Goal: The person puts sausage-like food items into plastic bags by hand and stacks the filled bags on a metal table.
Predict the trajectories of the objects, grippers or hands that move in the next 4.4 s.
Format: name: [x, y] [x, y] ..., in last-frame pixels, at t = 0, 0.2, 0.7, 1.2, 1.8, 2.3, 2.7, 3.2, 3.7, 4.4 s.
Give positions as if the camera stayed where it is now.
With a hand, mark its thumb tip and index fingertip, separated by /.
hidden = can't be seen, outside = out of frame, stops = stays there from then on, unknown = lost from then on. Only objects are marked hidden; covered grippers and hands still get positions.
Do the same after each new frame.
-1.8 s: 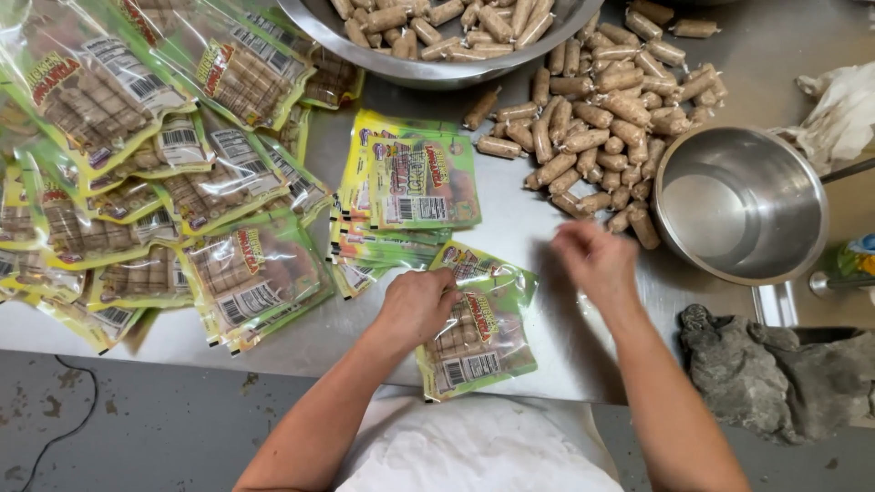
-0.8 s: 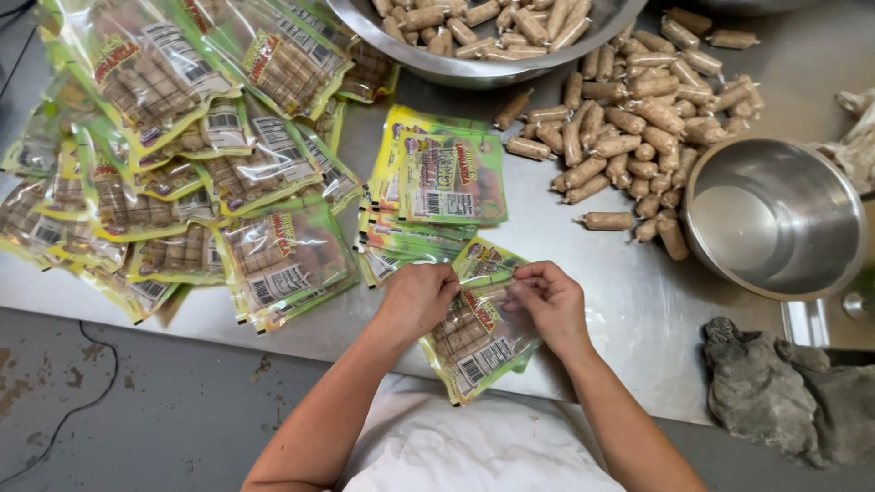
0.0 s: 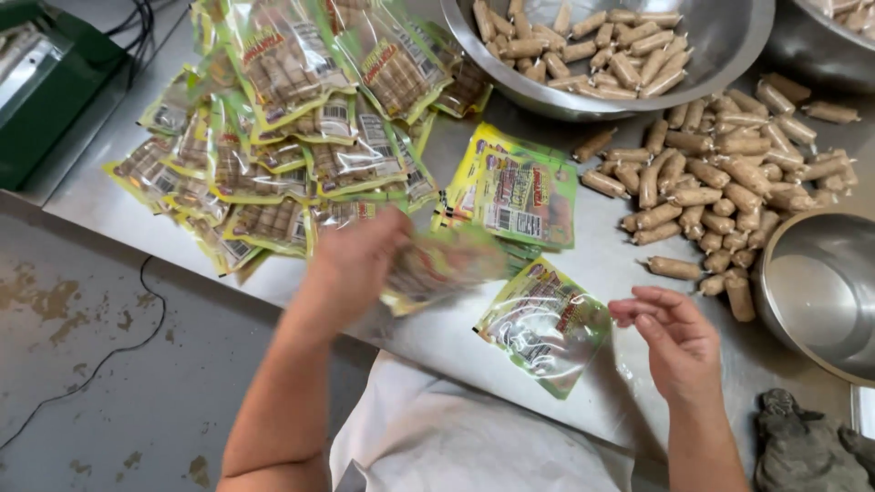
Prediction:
green printed plastic bag: [440, 268] [360, 209] [352, 214] stops
green printed plastic bag: [544, 325] [544, 325] [544, 325] [552, 310] [564, 312] [562, 313] [557, 315] [548, 348] [516, 346] [509, 342]
pair of wrapped sausages: [673, 268] [673, 268] [670, 276] [668, 284] [609, 361] [588, 353] [580, 342] [532, 339] hidden hidden
pair of wrapped sausages: [655, 224] [655, 224] [655, 224] [655, 224] [655, 224] [655, 224] [655, 224] [655, 224] [655, 224] [554, 320]
left hand: [389, 245]/[403, 243] [337, 169]/[346, 152] [513, 312]/[519, 308] [578, 356]/[568, 348] [565, 343]/[560, 341] [607, 357]/[599, 359] [590, 349]/[583, 339] [545, 297]/[544, 294] [478, 298]/[477, 299] [478, 296]/[476, 296]
right hand: [640, 320]/[638, 292] [630, 321]/[625, 307] [667, 263]/[658, 216] [661, 274]/[672, 253] [610, 364]/[622, 345] [586, 349]/[576, 336] [588, 345]/[582, 324] [544, 385]/[546, 368] [617, 278]/[612, 267] [550, 344]/[571, 337]

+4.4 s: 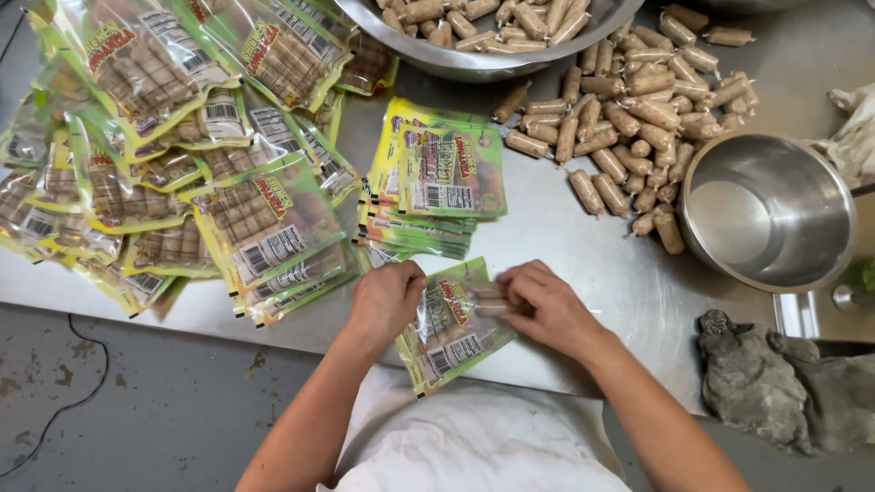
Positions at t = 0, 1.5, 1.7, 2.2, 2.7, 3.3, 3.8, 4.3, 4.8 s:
green printed plastic bag: [455, 325] [442, 332] [434, 334] [356, 283] [263, 223] [229, 216] outside outside hidden
stack of filled sausage bags: [298, 283] [298, 283] [298, 283] [298, 283] [298, 283] [239, 244] outside outside [18, 107]
left hand: [421, 282]/[420, 283] [408, 292]/[409, 292] [408, 291]/[408, 292] [321, 265]/[320, 266] [343, 268]/[283, 192] [266, 248]/[272, 258] outside [41, 113]/[44, 77] [384, 195]/[381, 195]
right hand: [499, 317]/[517, 307] [460, 294]/[469, 280] [451, 298]/[439, 299] [532, 249]/[524, 239] [537, 272]/[528, 266] [531, 269]/[520, 266] [531, 268]/[524, 263] [540, 268]/[536, 263] [520, 265]/[509, 262]

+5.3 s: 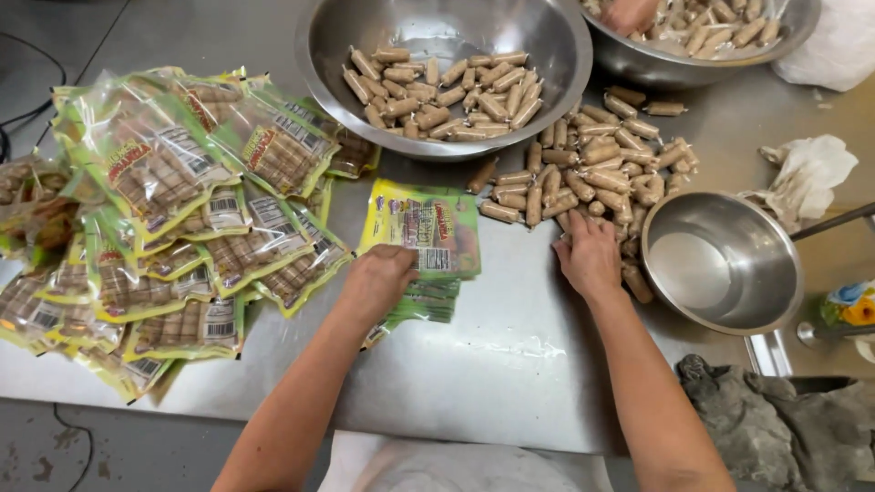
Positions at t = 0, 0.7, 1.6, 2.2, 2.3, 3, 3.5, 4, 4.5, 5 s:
green printed plastic bag: [431, 238] [462, 360] [453, 358] [464, 378] [462, 384] [454, 389] [456, 388] [459, 396] [445, 387] [445, 385]
pair of wrapped sausages: hidden [552, 275] [548, 357] [467, 378] [453, 381] hidden hidden hidden hidden hidden
handful of wrapped sausages: [517, 200] [517, 200] [517, 200] [517, 200] [517, 200] [505, 193] [525, 275] [544, 278] stops
left hand: [416, 275]/[414, 260] [445, 412]/[431, 402] [485, 381]/[478, 384] [497, 389]/[497, 381] [453, 333]/[459, 312] [423, 343]/[431, 343] [426, 339]/[431, 339] [419, 355]/[426, 353] [405, 345]/[407, 342] [402, 348]/[405, 343]
right hand: [559, 242]/[573, 213] [545, 281]/[555, 270] [561, 364]/[563, 340] [474, 388]/[473, 375] [469, 398]/[469, 391] [475, 222]/[471, 184] [502, 299]/[504, 265] [620, 308]/[621, 274] [563, 322]/[556, 304] [582, 318]/[602, 304]

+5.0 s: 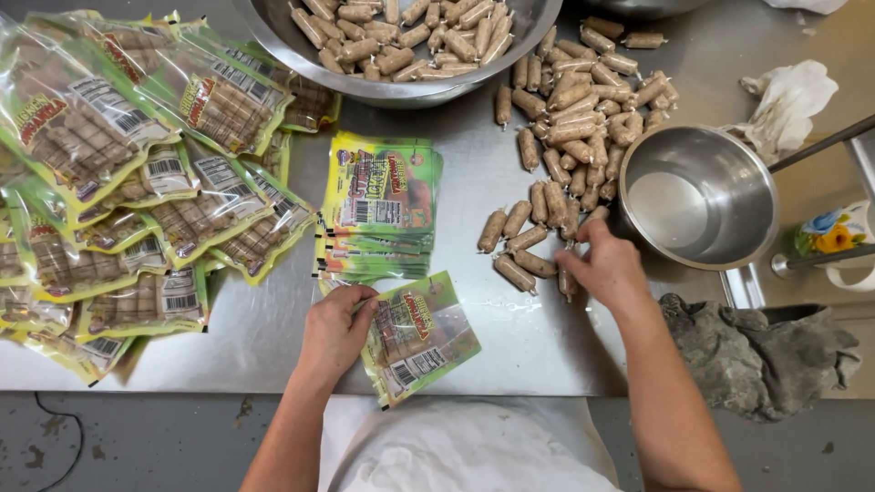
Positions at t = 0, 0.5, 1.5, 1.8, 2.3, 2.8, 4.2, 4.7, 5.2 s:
green printed plastic bag: [418, 336] [417, 336] [409, 339] [414, 335] [396, 339] [394, 341] [221, 298] stops
green printed plastic bag: [381, 184] [381, 184] [381, 184] [381, 184] [381, 184] [381, 184] [418, 310] [412, 306] [408, 307]
pair of wrapped sausages: [552, 269] [526, 249] hidden hidden hidden hidden hidden hidden hidden
wrapped sausage: [514, 272] [514, 272] [514, 272] [512, 279] [420, 289] hidden hidden hidden hidden
pair of wrapped sausages: hidden hidden hidden hidden hidden hidden [532, 222] [508, 322] [457, 322]
left hand: [372, 303]/[375, 298] [369, 301]/[373, 296] [384, 302]/[382, 301] [374, 310]/[373, 309] [357, 304]/[358, 306] [351, 309]/[351, 314] [412, 374]/[403, 352] [456, 336]/[447, 332] [448, 327]/[444, 332]
right hand: [556, 261]/[576, 246] [532, 270]/[529, 254] [439, 287]/[421, 275] [504, 299]/[514, 276] [418, 286]/[414, 280] [395, 320]/[382, 258] [524, 229]/[524, 208] [522, 323]/[517, 304] [468, 325]/[470, 304]

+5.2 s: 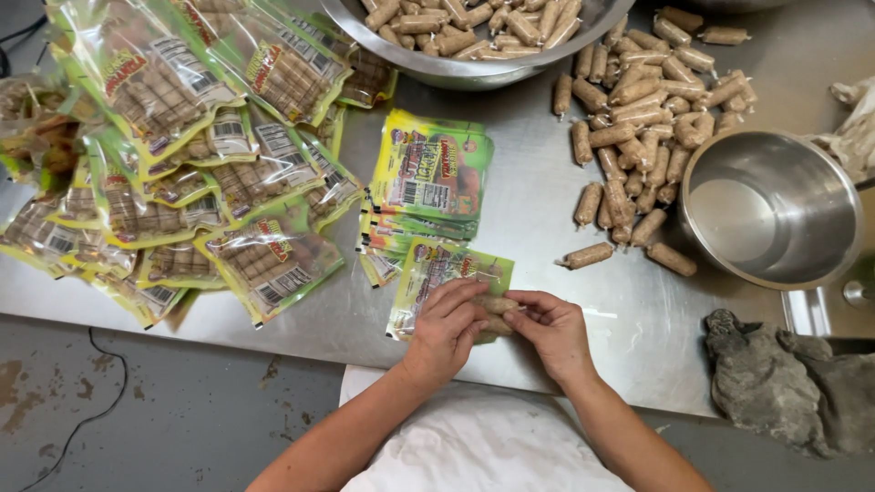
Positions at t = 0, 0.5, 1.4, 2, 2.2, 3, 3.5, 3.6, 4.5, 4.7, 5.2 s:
green printed plastic bag: [451, 291] [471, 317] [469, 337] [464, 333] [465, 333] [465, 333] [463, 335] [465, 337] [317, 278] [265, 256] [281, 267]
pair of wrapped sausages: [588, 256] [588, 256] [590, 243] [559, 317] [502, 319] hidden hidden hidden hidden hidden hidden
wrapped sausage: hidden hidden hidden [597, 236] [597, 236] [597, 236] [507, 314] [487, 300] hidden hidden hidden
left hand: [490, 316]/[484, 320] [497, 318]/[496, 317] [433, 287]/[434, 290] [431, 284]/[433, 288] [431, 285]/[434, 288] [438, 296]/[435, 296] [439, 310]/[431, 301] [443, 303]/[434, 295] [260, 255]/[271, 248] [216, 215]/[219, 223] [229, 243]/[208, 231]
right hand: [505, 317]/[510, 296] [471, 351]/[475, 336] [591, 209]/[582, 204] [557, 337]/[546, 297] [510, 329]/[506, 302] [578, 253]/[582, 237] [523, 325]/[528, 307] [497, 309]/[509, 295] [544, 261]/[535, 247] [536, 274]/[527, 269] [546, 249]/[539, 244]

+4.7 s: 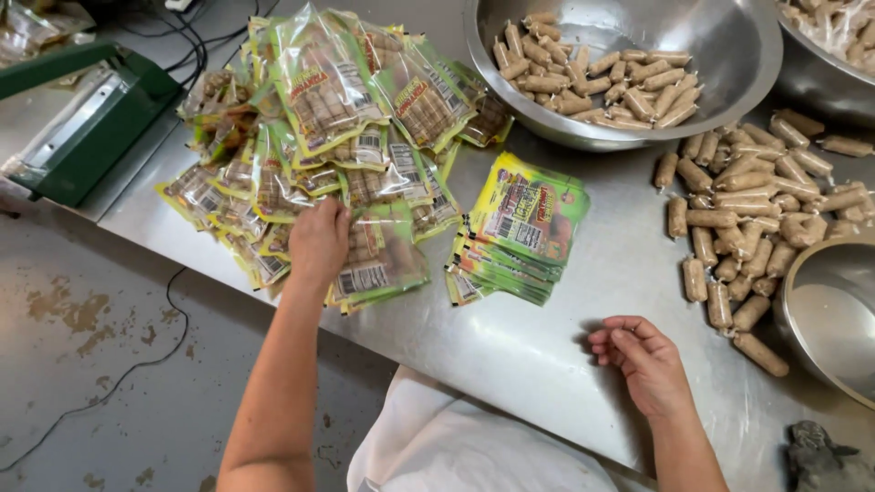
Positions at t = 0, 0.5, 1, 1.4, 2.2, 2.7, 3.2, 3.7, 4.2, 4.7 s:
green printed plastic bag: [529, 209] [529, 209] [536, 210] [543, 224] [537, 335] [541, 336] [544, 360] [562, 377] [554, 374] [553, 373]
pair of wrapped sausages: [706, 291] [706, 291] [658, 294] [682, 310] [652, 383] [604, 370] [587, 368] [564, 366] hidden hidden
pair of wrapped sausages: hidden hidden hidden hidden [764, 333] [764, 333] [764, 333] [764, 333] [768, 318] [719, 350]
left hand: [343, 210]/[341, 217] [340, 236]/[329, 222] [521, 259]/[534, 228] [534, 264]/[523, 259] [566, 383]/[557, 376] [568, 382]/[562, 378] [612, 416]/[599, 406] [563, 333]/[556, 333] [537, 330]/[533, 329] [535, 322]/[529, 326]
right hand: [615, 334]/[606, 327] [628, 311]/[621, 305] [649, 310]/[649, 293] [688, 315]/[700, 303] [657, 386]/[661, 369] [615, 380]/[620, 362] [566, 378]/[565, 362] [565, 394]/[546, 379] [746, 359]/[746, 310] [717, 377]/[718, 341]

